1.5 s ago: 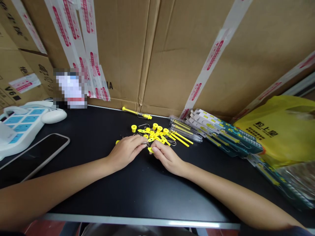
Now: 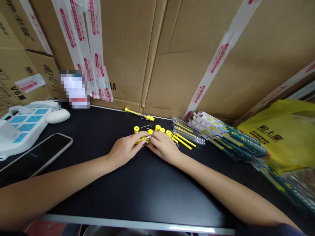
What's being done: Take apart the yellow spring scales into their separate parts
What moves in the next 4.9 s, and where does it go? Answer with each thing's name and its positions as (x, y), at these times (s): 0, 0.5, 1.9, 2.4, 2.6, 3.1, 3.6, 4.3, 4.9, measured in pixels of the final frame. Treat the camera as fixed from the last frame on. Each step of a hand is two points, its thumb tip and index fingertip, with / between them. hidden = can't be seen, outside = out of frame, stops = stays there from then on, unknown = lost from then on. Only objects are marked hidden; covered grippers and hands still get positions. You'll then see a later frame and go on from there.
yellow spring scale inner rod: (140, 140) (142, 144) (143, 151) (142, 145) (143, 145) (142, 148) (144, 147) (146, 151) (149, 153)
left hand: (144, 142)/(149, 135) (146, 146)/(148, 139) (145, 137)/(148, 131) (145, 142)/(153, 137) (146, 145)/(152, 139) (145, 151)/(151, 140) (148, 158)/(150, 148) (153, 165)/(140, 154) (155, 168)/(145, 155)
right hand: (148, 144)/(150, 144) (151, 145)/(151, 138) (149, 159)/(147, 160) (152, 147)/(150, 142) (151, 148)/(153, 153) (148, 152)/(150, 155) (151, 148)/(154, 153) (151, 146)/(151, 157) (150, 144)/(154, 154)

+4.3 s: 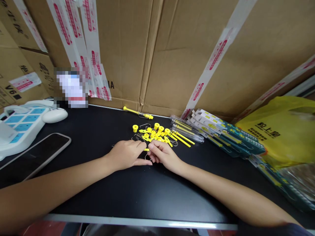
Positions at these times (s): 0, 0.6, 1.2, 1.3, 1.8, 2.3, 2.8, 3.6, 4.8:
yellow spring scale inner rod: (145, 149) (148, 151) (147, 151) (147, 150) (148, 154) (148, 155) (147, 153) (148, 154) (138, 134)
small metal hook: (147, 156) (152, 159) (151, 154) (151, 154) (152, 157) (152, 159) (152, 158) (152, 159) (149, 140)
left hand: (152, 163)/(139, 153) (154, 166)/(143, 154) (152, 161)/(141, 153) (151, 159)/(141, 152) (152, 162)/(142, 154) (153, 164)/(142, 155) (156, 165)/(138, 157) (155, 168)/(140, 157) (139, 136)/(134, 140)
right hand: (149, 145)/(150, 156) (148, 142)/(152, 152) (147, 142)/(152, 153) (148, 142)/(154, 154) (147, 145)/(154, 155) (147, 147)/(151, 157) (148, 145)/(155, 154) (149, 144)/(155, 154) (151, 137)/(152, 144)

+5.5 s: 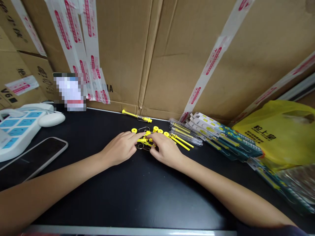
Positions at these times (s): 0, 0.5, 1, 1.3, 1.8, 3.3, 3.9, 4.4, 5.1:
yellow spring scale inner rod: (141, 140) (145, 149) (143, 136) (148, 144) (142, 125) (187, 130) (185, 129) (190, 133) (190, 133)
yellow spring scale with clear tube: (137, 116) (137, 116) (137, 116) (137, 116) (137, 116) (137, 116) (137, 116) (138, 115) (130, 109)
yellow end cap: hidden hidden (145, 138) (148, 145) (151, 131) hidden hidden hidden hidden
yellow adjusting nut: (150, 121) (150, 121) (150, 121) (150, 121) (150, 121) (150, 121) (150, 121) (152, 120) (147, 112)
left hand: (134, 143)/(145, 134) (139, 150)/(153, 136) (139, 138)/(139, 134) (143, 144)/(143, 142) (132, 127)/(128, 126) (142, 150)/(149, 145) (143, 150)/(148, 148) (144, 125)/(147, 122) (143, 113)/(144, 111)
right hand: (152, 147)/(146, 140) (145, 153)/(146, 150) (154, 140)/(156, 139) (146, 150)/(147, 144) (148, 132)/(152, 131) (190, 132)/(189, 131) (189, 133)/(188, 131) (186, 135)/(184, 134) (181, 141)/(178, 139)

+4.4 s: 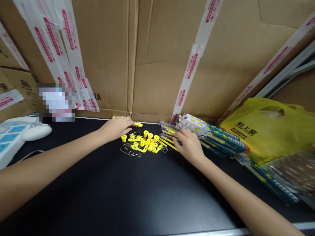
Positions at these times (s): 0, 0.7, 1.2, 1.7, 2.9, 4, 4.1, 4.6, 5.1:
yellow spring scale with clear tube: (127, 121) (118, 116) (118, 160) (118, 162) (118, 157) stops
yellow adjusting nut: (141, 125) (135, 117) (145, 159) (143, 162) (144, 158) stops
left hand: (133, 131)/(135, 128) (131, 119)/(132, 117) (137, 163)/(139, 153) (136, 166)/(135, 159) (136, 162)/(135, 155) (136, 163)/(132, 156) (136, 162)/(133, 155) (137, 163)/(133, 156) (137, 164)/(135, 156)
right hand: (174, 137)/(173, 136) (169, 144)/(167, 141) (161, 153)/(160, 154) (145, 168)/(146, 165) (142, 159)/(146, 164) (143, 160)/(145, 160) (147, 158)/(153, 161) (152, 153)/(159, 157) (142, 161)/(145, 165)

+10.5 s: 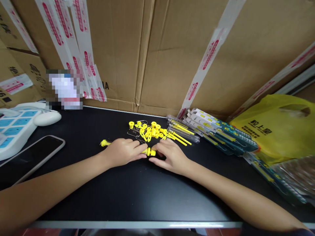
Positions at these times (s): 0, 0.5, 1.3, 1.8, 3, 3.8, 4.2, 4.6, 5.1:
left hand: (145, 156)/(144, 147) (145, 155)/(143, 147) (145, 155)/(142, 147) (145, 155)/(144, 147) (144, 163)/(145, 153) (143, 153)/(147, 144) (142, 149)/(147, 139) (141, 148)/(145, 139) (141, 146)/(147, 138)
right hand: (150, 159)/(153, 154) (152, 155)/(151, 150) (154, 153)/(151, 149) (152, 153)/(152, 152) (135, 136)/(139, 133) (144, 153)/(145, 145) (146, 151)/(148, 138) (145, 149)/(148, 150) (146, 146)/(148, 149)

